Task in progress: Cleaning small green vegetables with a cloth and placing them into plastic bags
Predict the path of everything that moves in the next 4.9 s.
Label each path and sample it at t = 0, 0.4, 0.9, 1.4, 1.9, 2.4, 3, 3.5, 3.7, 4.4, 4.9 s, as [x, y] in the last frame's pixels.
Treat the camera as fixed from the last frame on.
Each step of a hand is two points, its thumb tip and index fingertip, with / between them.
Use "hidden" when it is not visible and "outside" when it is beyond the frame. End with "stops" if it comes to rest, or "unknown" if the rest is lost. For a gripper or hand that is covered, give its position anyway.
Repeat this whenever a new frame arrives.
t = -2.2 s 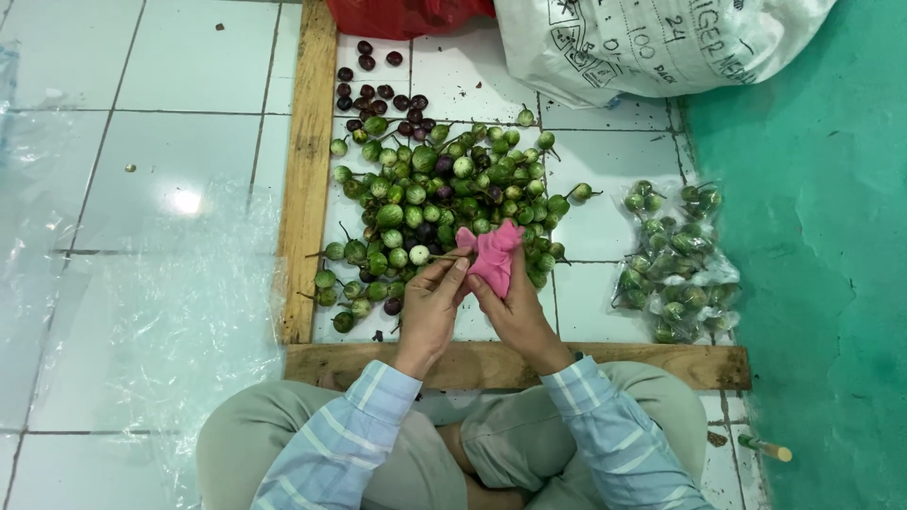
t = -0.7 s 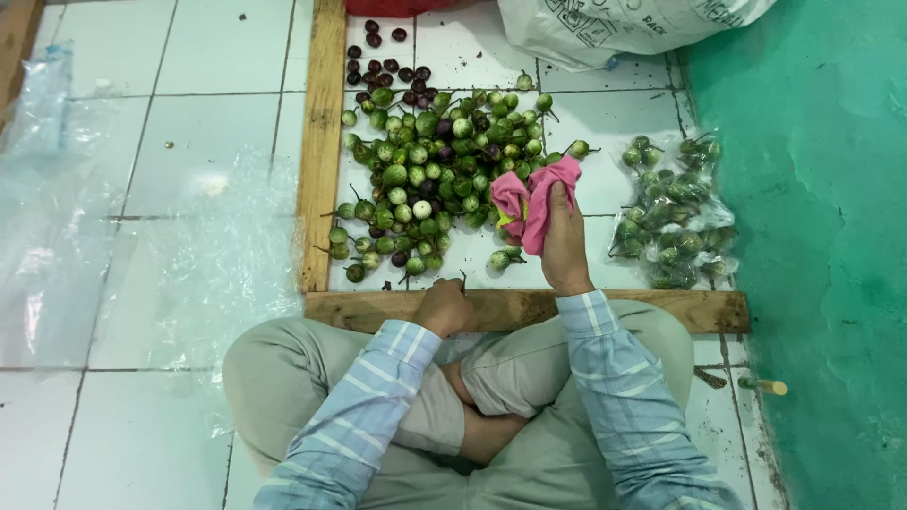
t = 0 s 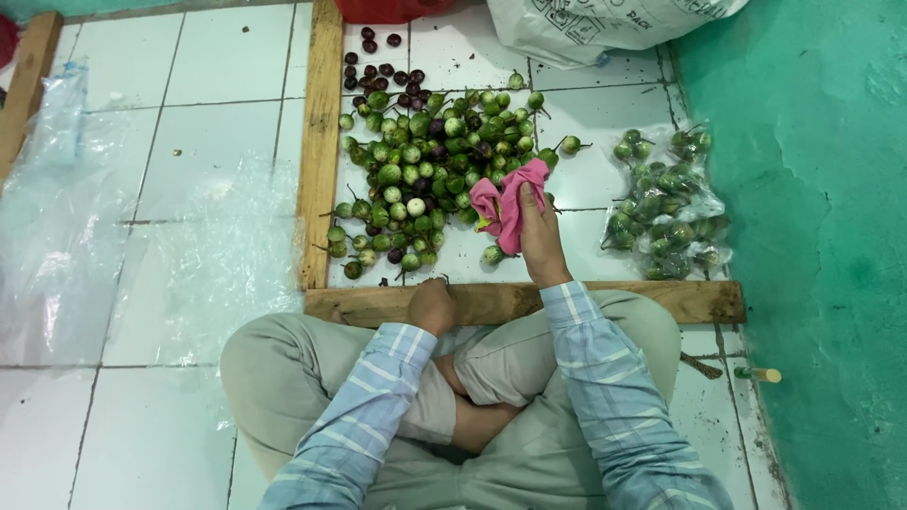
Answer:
pink cloth: [507, 203] [506, 202] [498, 194] [495, 189] [478, 201] [481, 194] [474, 194] [486, 198] [474, 197] [485, 199] [481, 200]
small pale striped eggplant: [415, 207] [415, 207] [418, 208] [417, 192] [459, 198] [461, 200] [458, 205] [460, 203] [461, 203] [463, 201] [459, 210]
left hand: [446, 294]/[443, 294] [439, 270]/[430, 284] [418, 209]/[405, 204] [423, 187]/[410, 183] [458, 203]/[452, 182] [443, 199]/[452, 182] [452, 208]/[455, 196] [455, 206]/[459, 176] [462, 217]/[460, 177] [448, 199]/[450, 181] [445, 204]/[450, 193]
right hand: [525, 179]/[515, 193] [516, 178]/[506, 194] [511, 172]/[500, 185] [503, 170]/[495, 177] [466, 196]/[465, 182] [476, 184]/[466, 188] [446, 199]/[451, 192] [478, 199]/[474, 200] [452, 197]/[454, 199] [464, 214]/[464, 202] [461, 200]/[463, 199]

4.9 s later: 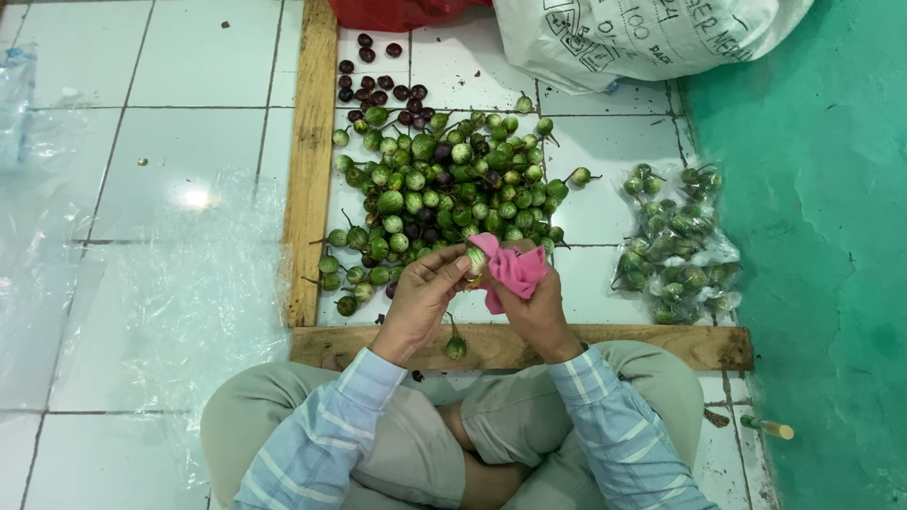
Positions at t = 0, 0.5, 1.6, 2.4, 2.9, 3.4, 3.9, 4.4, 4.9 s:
small pale striped eggplant: [475, 261] [477, 259] hidden [478, 261] [477, 261] [477, 261] [446, 278] hidden hidden
left hand: [466, 263]/[469, 248] [476, 267]/[475, 240] [491, 287]/[484, 256] [471, 266]/[476, 254] [487, 275]/[484, 250] [477, 270]/[477, 246] [450, 282]/[444, 261] [433, 345]/[428, 337] [437, 358]/[431, 348]
right hand: [490, 266]/[492, 265] [499, 270]/[491, 224] [491, 268]/[490, 256] [479, 273]/[486, 269] [485, 268]/[487, 282] [479, 276]/[488, 284] [503, 277]/[526, 248] [548, 266]/[541, 254] [532, 276]/[526, 261]

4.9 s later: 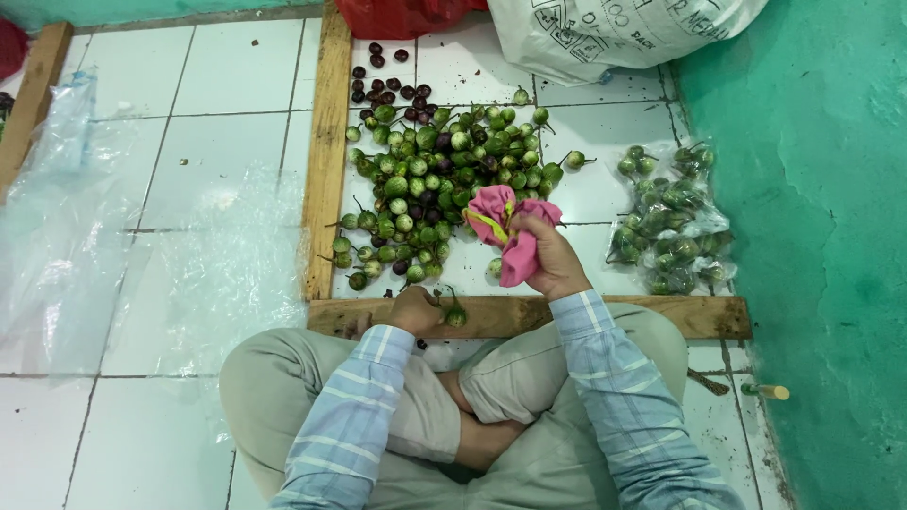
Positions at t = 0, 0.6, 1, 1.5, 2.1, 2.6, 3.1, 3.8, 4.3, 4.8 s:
pink cloth: [510, 227] [510, 224] [513, 222] [508, 217] [513, 210] [477, 222] [491, 216] [490, 211] [495, 212] [500, 215]
small green eggplant: hidden hidden hidden [433, 175] [456, 161] [449, 197] [440, 239] [458, 224] [470, 214] [474, 222]
left hand: [436, 314]/[432, 308] [436, 307]/[428, 303] [435, 278]/[424, 273] [435, 187]/[424, 171] [464, 163]/[449, 157] [480, 237]/[472, 217] [472, 232]/[471, 215] [467, 219]/[469, 200] [477, 224]/[468, 194] [483, 231]/[474, 211]
right hand: [515, 226]/[511, 216] [509, 230]/[505, 212] [512, 220]/[511, 213] [501, 225]/[504, 215] [512, 199]/[511, 202] [467, 229]/[463, 216] [493, 211]/[483, 215] [471, 205]/[475, 218] [483, 201]/[476, 217] [488, 207]/[489, 217]

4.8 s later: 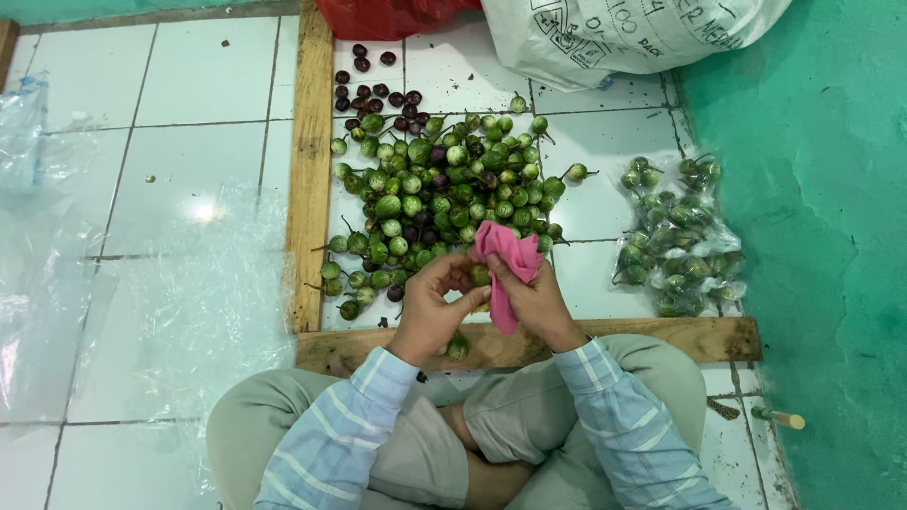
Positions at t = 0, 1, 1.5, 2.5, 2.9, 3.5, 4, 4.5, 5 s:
pink cloth: [507, 265] [495, 264] [504, 267] [500, 266] [512, 258] [518, 252] [505, 269] [510, 266] [485, 273]
left hand: [491, 285]/[480, 262] [482, 276]/[480, 259] [483, 274]/[482, 253] [474, 265]/[475, 250] [477, 270]/[474, 254] [487, 281]/[487, 266] [488, 281]/[489, 259] [478, 271]/[481, 259] [459, 260]/[462, 253]
right hand: [495, 256]/[496, 267] [474, 265]/[480, 280] [501, 246]/[479, 263] [484, 264]/[484, 283] [498, 255]/[497, 269] [507, 241]/[498, 238] [486, 258]/[482, 261] [501, 258]/[491, 274] [458, 286]/[468, 276]

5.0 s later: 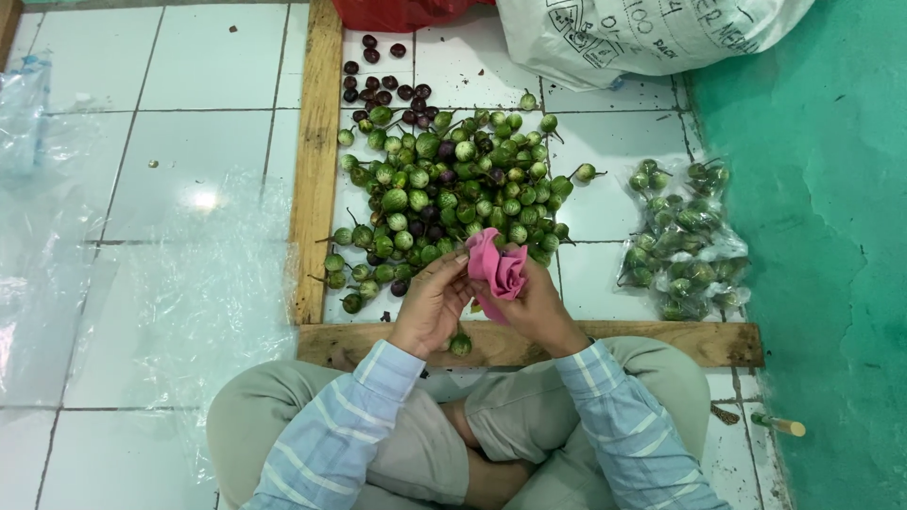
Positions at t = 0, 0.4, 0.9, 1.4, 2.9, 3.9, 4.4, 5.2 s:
pink cloth: [495, 271] [493, 280] [499, 278] [501, 272] [504, 271] [472, 317] [477, 312] [516, 316]
small green eggplant: hidden hidden hidden hidden [472, 265] [452, 296] [443, 309] hidden
left hand: [467, 257]/[470, 250] [469, 261]/[477, 260] [479, 269]/[475, 255] [474, 265]/[467, 249] [463, 259]/[469, 260] [458, 296]/[459, 295] [444, 297]/[439, 298] [414, 349]/[405, 348]
right hand: [467, 283]/[478, 274] [487, 296]/[489, 286] [489, 290]/[480, 272] [490, 265]/[485, 246] [488, 267]/[485, 260] [483, 330]/[472, 307] [483, 321]/[483, 311] [507, 325]/[512, 317]

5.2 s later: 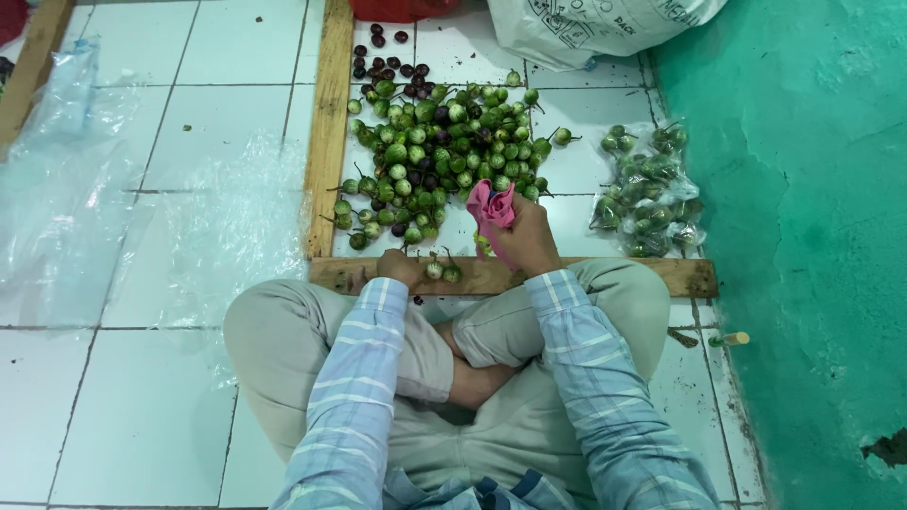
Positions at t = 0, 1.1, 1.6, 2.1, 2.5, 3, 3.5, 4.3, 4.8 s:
pink cloth: [490, 208] [481, 224] [461, 232] stops
small clear plastic bag: hidden hidden hidden hidden [273, 220] [324, 174] [409, 184] [411, 165] [424, 157]
left hand: [409, 283]/[402, 283] [403, 252]/[387, 248] [305, 197]/[290, 203] [269, 227]/[264, 245] [236, 195]/[235, 215] [284, 137]/[310, 151] [418, 171]/[418, 176] [431, 183]/[425, 178] [417, 189]/[420, 170]
right hand: [485, 221]/[489, 217] [474, 243]/[485, 223] [376, 237]/[378, 237] [280, 256]/[303, 252] [303, 228]/[295, 220] [380, 206]/[369, 204] [430, 181]/[420, 178] [441, 180]/[435, 176] [448, 175]/[439, 166]

